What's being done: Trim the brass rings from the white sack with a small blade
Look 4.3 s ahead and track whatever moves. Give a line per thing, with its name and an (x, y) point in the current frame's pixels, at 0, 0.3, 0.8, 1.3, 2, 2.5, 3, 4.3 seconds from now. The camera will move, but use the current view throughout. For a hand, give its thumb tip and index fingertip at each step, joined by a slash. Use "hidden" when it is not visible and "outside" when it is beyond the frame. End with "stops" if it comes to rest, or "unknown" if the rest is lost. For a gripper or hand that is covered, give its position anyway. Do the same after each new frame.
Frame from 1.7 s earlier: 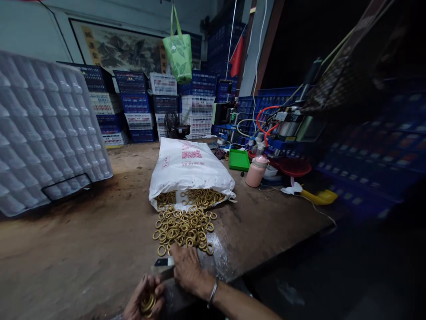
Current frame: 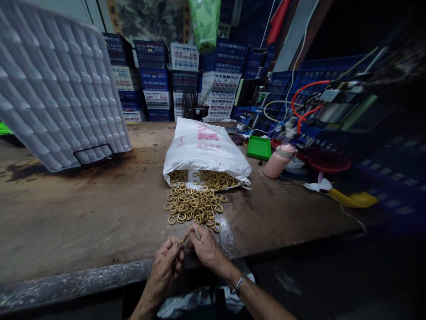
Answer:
small knife with white-wrapped handle: (196, 233) (188, 242) (182, 234) (179, 214) (169, 222) (170, 223) (187, 220) (177, 240)
handful of brass rings: hidden hidden hidden (161, 266) (151, 263) hidden hidden hidden
brass ring: (184, 240) (180, 243) (176, 249) hidden hidden hidden hidden hidden
brass ring: hidden hidden hidden hidden hidden hidden (176, 236) (166, 244)
left hand: (180, 240)/(179, 248) (179, 239)/(178, 246) (175, 248)/(175, 258) (164, 245)/(169, 240) (155, 238)/(158, 244) (161, 235)/(160, 233) (177, 238)/(179, 234) (170, 241)/(172, 246)
right hand: (190, 233)/(189, 240) (195, 252)/(183, 245) (192, 241)/(186, 234) (188, 215)/(184, 212) (175, 224)/(173, 216) (178, 228)/(173, 221) (180, 233)/(180, 233) (188, 247)/(179, 240)

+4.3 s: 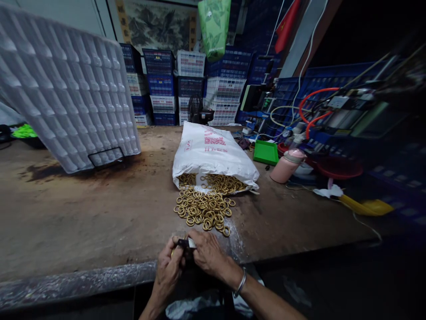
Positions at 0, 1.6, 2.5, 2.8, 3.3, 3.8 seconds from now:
small knife with white-wrapped handle: (188, 243) (172, 216) (188, 225) stops
left hand: (183, 242)/(184, 248) (163, 242)/(166, 248) (177, 234)/(178, 237) (179, 231)/(180, 233) (179, 231)/(179, 239) (178, 231)/(178, 237)
right hand: (199, 249)/(190, 243) (181, 221)/(175, 215) (180, 228)/(181, 237) (182, 228)/(183, 233) (183, 225)/(183, 231) (187, 228)/(183, 231)

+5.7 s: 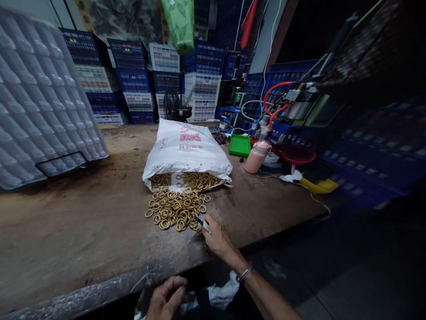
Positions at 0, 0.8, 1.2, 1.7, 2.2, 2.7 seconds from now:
small knife with white-wrapped handle: (204, 224) (190, 242) (189, 242) (180, 255) (177, 256) (177, 259)
brass ring: hidden (179, 251) (177, 256) (170, 255) (167, 259) (167, 259)
left hand: (185, 286)/(186, 285) (181, 254)/(181, 262) (176, 257)/(177, 262) (170, 256)/(170, 260) (168, 257)/(169, 263) (167, 263)/(167, 270)
right hand: (204, 228)/(202, 227) (178, 248)/(180, 252) (179, 246)/(179, 254) (185, 262)/(177, 261) (190, 266)/(178, 258) (185, 271)/(175, 266)

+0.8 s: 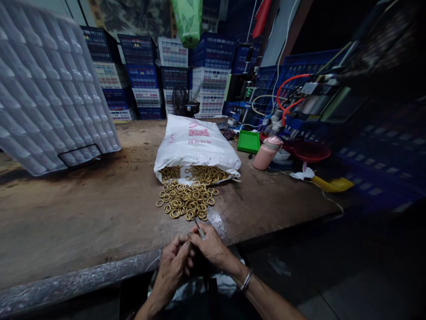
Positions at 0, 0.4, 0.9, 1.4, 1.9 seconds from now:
small knife with white-wrapped handle: (200, 230) (199, 230) (191, 241) (188, 243) (188, 246)
brass ring: (190, 237) (188, 242) (182, 240) (178, 244) (178, 244)
left hand: (191, 240)/(191, 248) (188, 242)/(188, 248) (182, 241)/(182, 245) (180, 242)/(180, 248) (179, 247)/(179, 254)
right hand: (189, 235)/(191, 239) (190, 233)/(189, 240) (195, 248)/(187, 246) (200, 252)/(188, 244) (195, 256)/(186, 251)

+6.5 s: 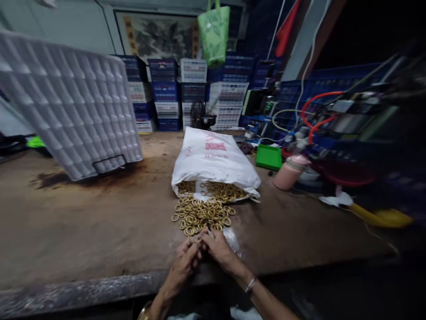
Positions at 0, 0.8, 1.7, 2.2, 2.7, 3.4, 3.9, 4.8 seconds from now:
small knife with white-wrapped handle: (210, 233) (202, 251) (202, 250) (207, 241) (201, 246) (204, 242) (203, 241) (196, 252)
brass ring: (200, 239) (192, 250) (195, 252) (193, 245) (192, 248) hidden hidden hidden
left hand: (199, 242)/(201, 249) (196, 249)/(195, 254) (197, 253)/(196, 262) (191, 247)/(194, 255) (188, 246)/(188, 250) (194, 250)/(194, 254) (193, 251)/(192, 254) (192, 253)/(190, 256)
right hand: (203, 233)/(203, 240) (214, 261)/(202, 250) (213, 259)/(204, 251) (196, 243)/(195, 253) (195, 249)/(191, 250) (194, 243)/(197, 252) (196, 244)/(195, 251) (206, 261)/(196, 255)

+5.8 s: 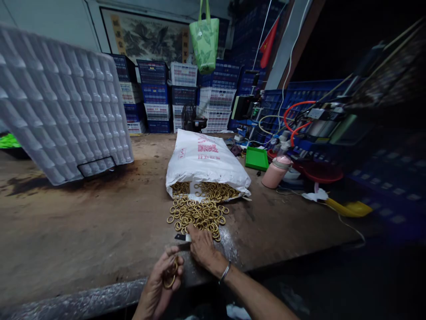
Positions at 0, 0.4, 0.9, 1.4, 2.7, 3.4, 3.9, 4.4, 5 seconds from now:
small knife with white-wrapped handle: (184, 237) (199, 234) (196, 238) (196, 234) (182, 252) (185, 238) (183, 239) (198, 235) (198, 240)
handful of brass rings: (170, 276) (175, 268) hidden hidden hidden (165, 282) (166, 274) hidden hidden
brass ring: hidden (188, 241) (186, 244) (186, 245) (175, 254) hidden hidden hidden hidden
left hand: (174, 256)/(176, 251) (180, 244)/(179, 247) (186, 244)/(185, 249) (185, 247)/(186, 256) (175, 254)/(175, 260) (169, 256)/(173, 262) (171, 251)/(171, 256) (183, 245)/(184, 250) (186, 248)/(187, 260)
right hand: (196, 242)/(189, 231) (191, 234)/(192, 240) (188, 240)/(191, 245) (189, 236)/(188, 246) (193, 261)/(183, 255) (192, 243)/(188, 236) (192, 244)/(187, 237) (188, 241)/(190, 246) (191, 242)/(193, 248)

